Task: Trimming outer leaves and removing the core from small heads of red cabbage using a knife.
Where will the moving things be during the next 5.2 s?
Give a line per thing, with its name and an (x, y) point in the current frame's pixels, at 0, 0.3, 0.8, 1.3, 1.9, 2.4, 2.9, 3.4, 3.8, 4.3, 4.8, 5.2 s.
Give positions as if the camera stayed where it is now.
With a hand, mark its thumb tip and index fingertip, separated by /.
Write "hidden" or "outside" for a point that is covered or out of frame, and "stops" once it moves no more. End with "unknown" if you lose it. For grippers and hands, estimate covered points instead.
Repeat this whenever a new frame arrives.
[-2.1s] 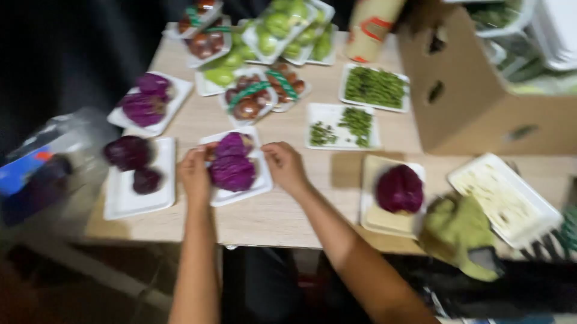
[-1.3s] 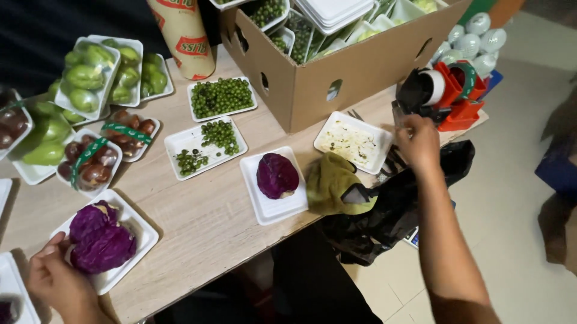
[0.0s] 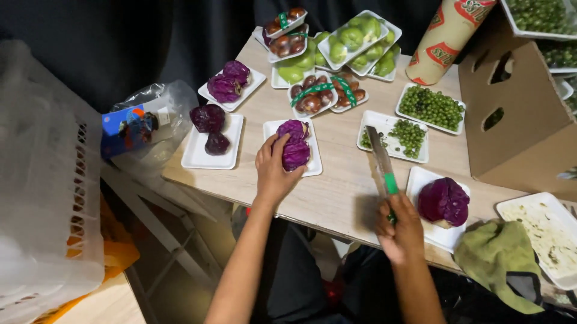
medium red cabbage head: (295, 155) (292, 154) (308, 164) (320, 166) (329, 175) (327, 174) (319, 176) (337, 156) (333, 159) (323, 154) (338, 168) (337, 168)
green-handled utility knife: (388, 177) (393, 184) (386, 210) (382, 210) (359, 198) (358, 191) (359, 181) (380, 185) (376, 192) (381, 202) (383, 202) (373, 187)
left hand: (304, 170)/(288, 135) (302, 164)/(283, 140) (283, 163)/(300, 138) (297, 175)/(313, 149) (318, 181)/(316, 151) (322, 181)/(313, 153) (328, 191)/(305, 158) (321, 152)/(325, 138) (314, 147)/(324, 137) (312, 152)/(315, 138) (324, 162)/(323, 155) (335, 164)/(322, 156)
right hand: (394, 197)/(393, 199) (391, 204)/(390, 196) (389, 205)/(374, 185) (384, 210)/(380, 172) (356, 212)/(353, 152) (353, 205)/(350, 151) (356, 190)/(347, 154) (373, 153)/(364, 142) (363, 171)/(357, 154) (369, 177)/(358, 173) (373, 179)/(361, 164) (371, 194)/(368, 146)

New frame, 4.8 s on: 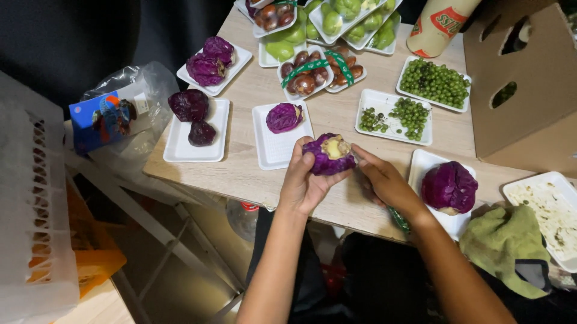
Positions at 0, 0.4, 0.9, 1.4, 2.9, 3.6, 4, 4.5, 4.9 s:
medium red cabbage head: (328, 154) (328, 156) (328, 155) (326, 154) (318, 151) (316, 155) (310, 152) (314, 149) (316, 153)
green-handled utility knife: (377, 191) (367, 181) (361, 173) (359, 171) (357, 162) (352, 176) (348, 165) (349, 165) (345, 163)
left hand: (312, 152)/(311, 143) (324, 155)/(310, 145) (329, 157)/(308, 148) (329, 154)/(309, 147) (333, 160)/(301, 147) (307, 142)/(301, 138) (311, 148)/(295, 143) (309, 144)/(296, 139) (310, 143)/(302, 139)
right hand: (366, 165)/(353, 149) (365, 187)/(361, 134) (358, 185)/(350, 138) (358, 178)/(348, 138) (352, 161)/(343, 126) (340, 174)/(334, 132) (339, 167)/(329, 133) (339, 162)/(333, 131) (342, 164)/(335, 132)

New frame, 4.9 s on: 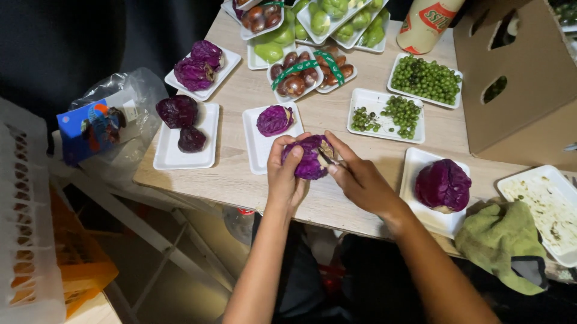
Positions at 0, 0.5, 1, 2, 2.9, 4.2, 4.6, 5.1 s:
medium red cabbage head: (308, 157) (311, 164) (318, 164) (326, 170) (323, 171) (329, 174) (325, 172) (285, 174)
green-handled utility knife: (338, 166) (344, 169) (360, 184) (358, 174) (357, 185) (366, 180) (381, 192) (378, 199)
left hand: (301, 146)/(294, 142) (299, 146)/(302, 146) (320, 149)/(313, 146) (306, 152)/(326, 152) (301, 148)/(333, 165) (321, 144)/(340, 178) (313, 140)/(340, 176) (258, 163)/(297, 153)
right hand: (335, 167)/(326, 134) (338, 173)/(324, 141) (341, 159)/(331, 156) (352, 178)/(343, 157) (352, 193)/(338, 150) (355, 177)/(339, 145) (368, 158)/(351, 146) (358, 165)/(352, 161)

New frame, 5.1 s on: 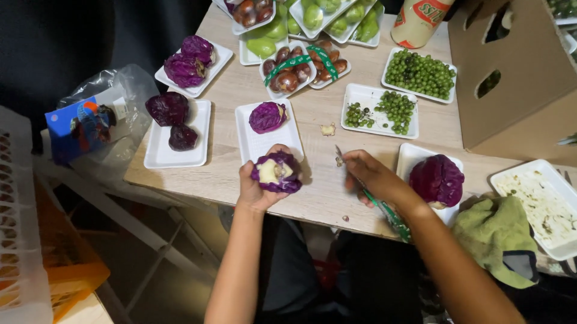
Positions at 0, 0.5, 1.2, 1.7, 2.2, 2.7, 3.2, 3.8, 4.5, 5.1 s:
medium red cabbage head: (277, 173) (279, 167) (295, 173) (293, 170) (296, 160) (295, 126) (296, 140) (300, 136) stops
green-handled utility knife: (371, 197) (382, 228) (351, 176) (347, 176) (322, 188) (326, 144) (325, 150) (348, 170) (338, 160) (327, 155)
left hand: (249, 162)/(289, 152) (258, 151)/(285, 148) (275, 162)/(292, 150) (280, 174)/(287, 146) (295, 173)/(287, 138) (297, 136)/(291, 106) (291, 138)/(295, 121) (291, 133)/(294, 119) (295, 136)/(293, 117) (295, 136)/(293, 118)
right hand: (351, 163)/(346, 159) (355, 205)/(343, 201) (338, 146)/(330, 144) (342, 144)/(328, 142) (318, 188)/(320, 147) (323, 150)/(314, 116) (327, 160)/(314, 129) (341, 144)/(327, 129) (334, 156)/(333, 124) (315, 143)/(305, 117)

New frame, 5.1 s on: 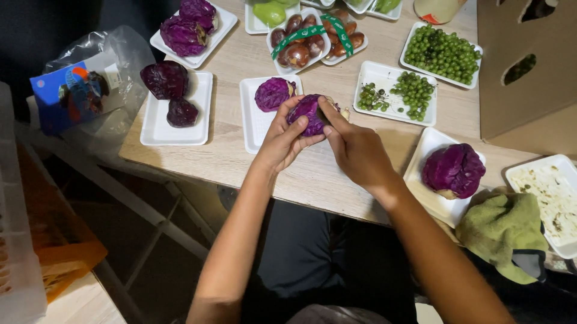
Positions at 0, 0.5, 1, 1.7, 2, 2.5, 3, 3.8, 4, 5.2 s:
medium red cabbage head: (312, 115) (316, 117) (338, 111) (332, 121) (353, 104) (409, 68) (438, 68) (456, 46) (458, 48) (373, 70)
green-handled utility knife: (343, 144) (373, 163) (366, 174) (372, 168) (376, 168) (382, 163) stops
left hand: (305, 118)/(302, 98) (309, 129)/(300, 100) (322, 123)/(335, 79) (318, 102)/(342, 101) (341, 83)/(355, 94) (388, 18)/(417, 63) (443, 85)/(441, 26) (465, 87)/outside (464, 89)/outside (375, 112)/(360, 18)
right hand: (328, 128)/(319, 98) (366, 130)/(357, 117) (358, 144)/(357, 125) (366, 158)/(377, 132) (366, 150)/(379, 124) (398, 90)/(438, 47) (431, 95)/(480, 44) (490, 73)/(512, 7) (486, 77)/(511, 8) (394, 92)/(401, 44)

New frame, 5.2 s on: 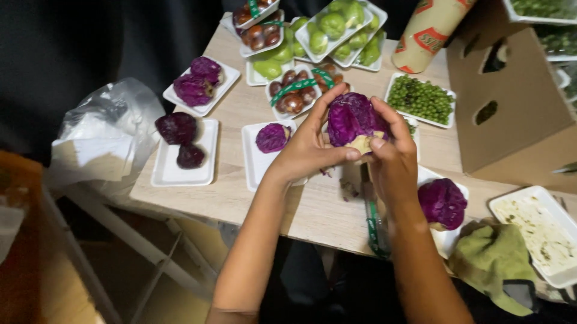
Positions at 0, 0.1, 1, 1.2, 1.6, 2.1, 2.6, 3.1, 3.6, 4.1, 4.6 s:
medium red cabbage head: (356, 122) (343, 124) (240, 162) (249, 159) (272, 139) stops
small red cabbage head: (272, 138) (272, 138) (268, 139) (271, 136) (296, 115) (305, 142) (315, 173) (344, 157) (388, 144) (410, 142) (421, 146)
green-handled utility knife: (371, 210) (371, 210) (371, 210) (371, 210) (371, 210) (371, 210) (371, 210) (390, 202) (460, 194) (459, 188) (502, 211)
left hand: (359, 158)/(341, 84) (340, 153)/(325, 88) (254, 181)/(224, 151) (263, 179)/(232, 148) (282, 157)/(254, 129) (279, 162)/(249, 133) (305, 155)/(318, 151) (330, 142)/(342, 133) (385, 123)/(403, 123) (408, 123)/(409, 112) (432, 138)/(423, 117)
right hand: (374, 141)/(377, 102) (365, 139)/(365, 101) (277, 161)/(266, 124) (274, 151)/(268, 124) (287, 127)/(301, 98) (295, 156)/(309, 121) (361, 198)/(376, 164) (379, 195)/(376, 160) (435, 193)/(438, 149) (423, 191)/(448, 140) (479, 188)/(472, 139)

